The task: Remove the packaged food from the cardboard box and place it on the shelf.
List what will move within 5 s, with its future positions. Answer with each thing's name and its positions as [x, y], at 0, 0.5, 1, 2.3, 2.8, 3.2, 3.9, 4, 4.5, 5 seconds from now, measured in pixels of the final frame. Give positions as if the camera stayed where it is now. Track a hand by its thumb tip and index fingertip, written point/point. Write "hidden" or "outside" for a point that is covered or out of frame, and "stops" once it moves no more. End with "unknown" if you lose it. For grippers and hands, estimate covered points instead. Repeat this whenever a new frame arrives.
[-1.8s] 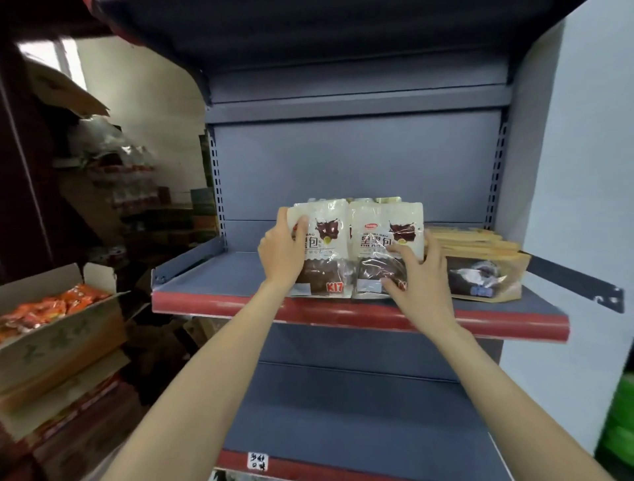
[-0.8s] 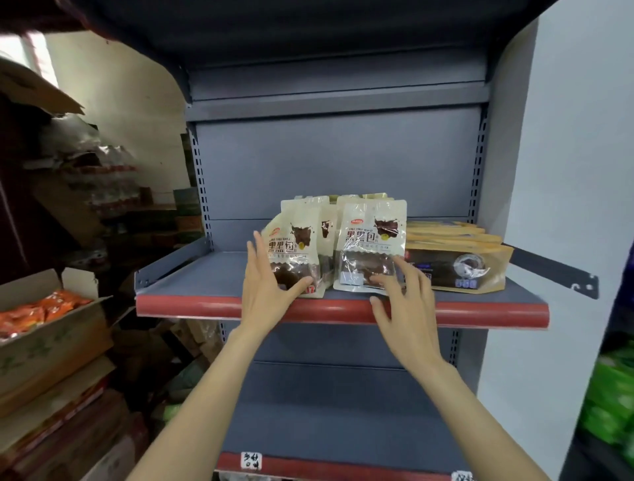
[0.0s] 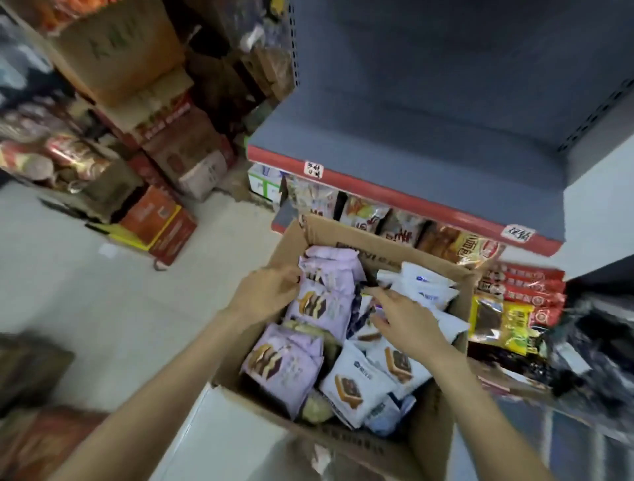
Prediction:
purple mousse bread packet: [279, 369] [291, 373] [286, 372] [244, 275] [80, 11] outside outside outside outside outside
purple mousse bread packet: [299, 339] [299, 339] [300, 339] [337, 327] [286, 133] outside outside outside outside outside
left hand: [303, 283]/[301, 274] [281, 374]/[284, 349] [288, 372]/[289, 335] [233, 270]/[230, 280] [59, 3]/[96, 57] outside outside outside outside outside
right hand: [369, 306]/[363, 283] [334, 343]/[335, 330] [312, 347]/[318, 337] [380, 288]/[376, 282] [336, 56]/[308, 31] unknown

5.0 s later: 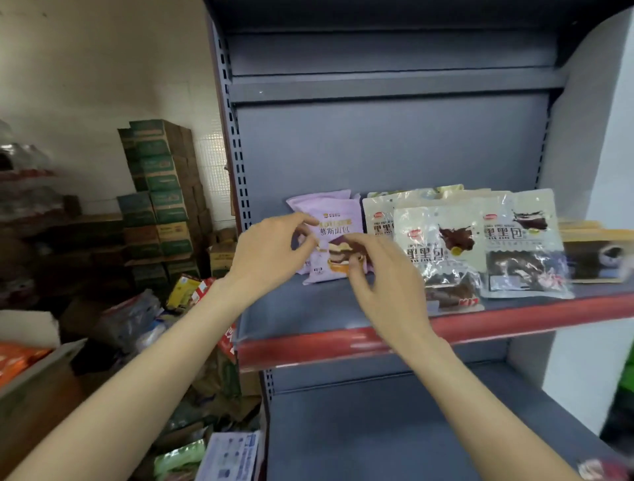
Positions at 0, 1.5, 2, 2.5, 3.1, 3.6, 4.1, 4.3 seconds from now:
purple mousse bread packet: hidden outside outside outside outside [325, 469] [293, 239] [320, 237]
purple mousse bread packet: hidden outside outside outside outside outside [436, 193] [421, 200]
left hand: [314, 229]/[317, 218] outside outside outside outside [299, 476]/[218, 405] [287, 228]/[233, 181] [328, 233]/[290, 191]
right hand: [353, 255]/[344, 234] outside outside outside outside outside/[558, 423] [457, 196]/[485, 161] [439, 200]/[461, 163]

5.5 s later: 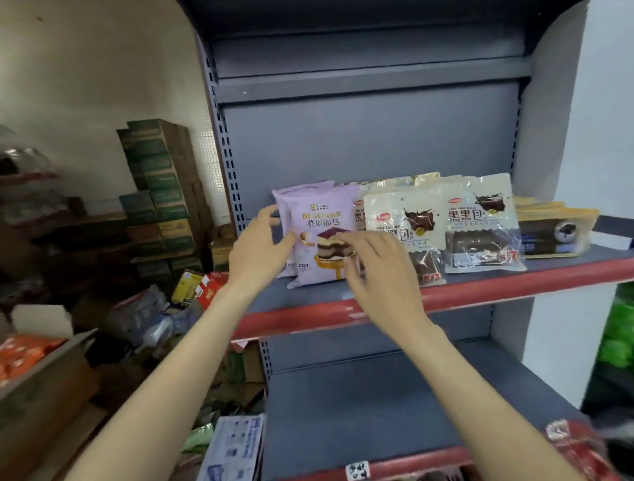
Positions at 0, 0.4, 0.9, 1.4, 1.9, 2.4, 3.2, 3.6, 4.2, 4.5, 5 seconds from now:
purple mousse bread packet: outside outside outside outside outside outside [323, 326] [327, 241] [338, 244] stops
white chocolate toast packet: outside outside outside outside outside outside [494, 441] [505, 401] [358, 285] [236, 179] [240, 229]
left hand: [294, 227]/[280, 204] [430, 468]/[427, 468] outside outside outside outside [299, 334]/[288, 330] [310, 241]/[299, 253] [231, 240]/[225, 227] [247, 260]/[234, 238] [233, 255]/[223, 232]
right hand: [350, 257]/[341, 234] outside outside outside outside outside [504, 416]/[525, 368] [521, 370]/[556, 331] [385, 259]/[408, 215] [253, 162]/[244, 135] [248, 215]/[240, 191]

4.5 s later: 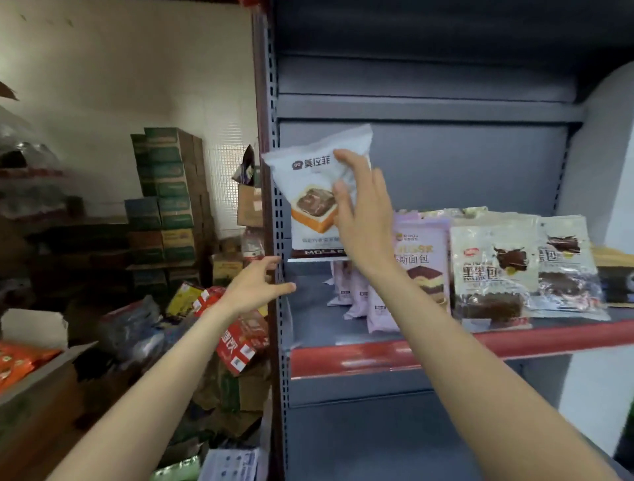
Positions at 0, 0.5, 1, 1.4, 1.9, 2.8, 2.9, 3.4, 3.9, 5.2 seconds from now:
white chocolate toast packet: [319, 196] [287, 248] [293, 254] [302, 255] [297, 252] [364, 316] stops
left hand: [300, 283]/[282, 256] [279, 275]/[265, 249] [290, 270]/[270, 234] [291, 266]/[278, 231] [284, 256]/[273, 230] outside outside outside outside outside
right hand: [342, 180]/[336, 151] [296, 234]/[289, 208] [314, 272]/[304, 247] [318, 274]/[288, 244] [316, 264]/[292, 245] outside outside outside outside outside

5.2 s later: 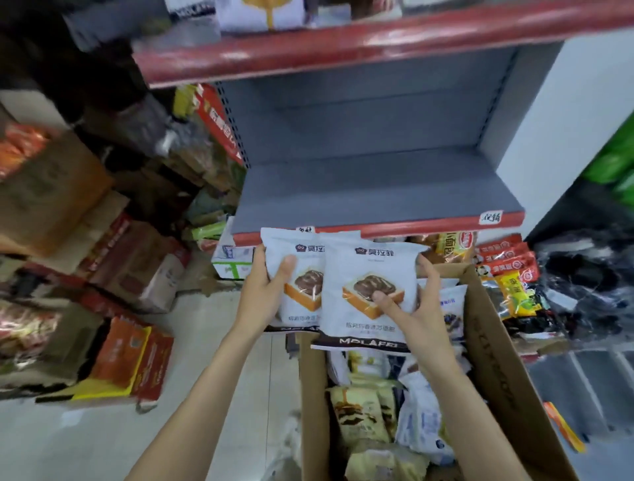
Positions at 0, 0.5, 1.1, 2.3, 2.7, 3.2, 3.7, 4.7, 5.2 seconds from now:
white chocolate toast packet: [302, 278] [129, 18] outside outside outside hidden hidden hidden hidden
white chocolate toast packet: [369, 293] [259, 54] outside outside stops
white blueberry toast packet: [428, 285] [428, 285] [428, 285] [428, 285] [428, 285] [428, 285] [428, 285] [399, 298] [383, 296]
white blueberry toast packet: [451, 309] [451, 309] [451, 309] [451, 309] [451, 309] [451, 309] [451, 309] [432, 310] [450, 314]
left hand: [292, 255]/[286, 245] outside outside outside outside [311, 250]/[316, 250] [389, 313]/[383, 303] [394, 304]/[380, 285] [379, 297]/[367, 269]
right hand: [376, 294]/[415, 254] [258, 43]/outside outside outside outside [350, 293]/[353, 282] [436, 335]/[451, 317] [432, 317]/[455, 290] [457, 319]/[471, 286]

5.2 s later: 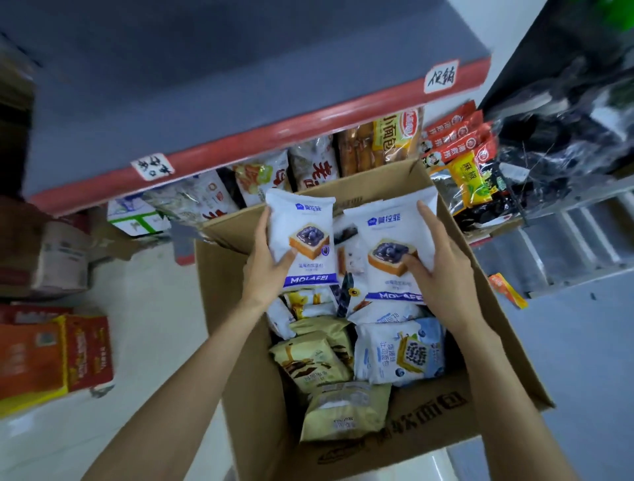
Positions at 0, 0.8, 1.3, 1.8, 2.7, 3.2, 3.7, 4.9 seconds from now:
yellow mousse bread packet: [309, 361] [309, 361] [309, 361] [309, 361] [309, 361] [309, 361] [313, 359] [297, 319]
yellow mousse bread packet: [327, 330] [327, 330] [327, 330] [327, 330] [327, 330] [327, 330] [319, 326] [357, 278]

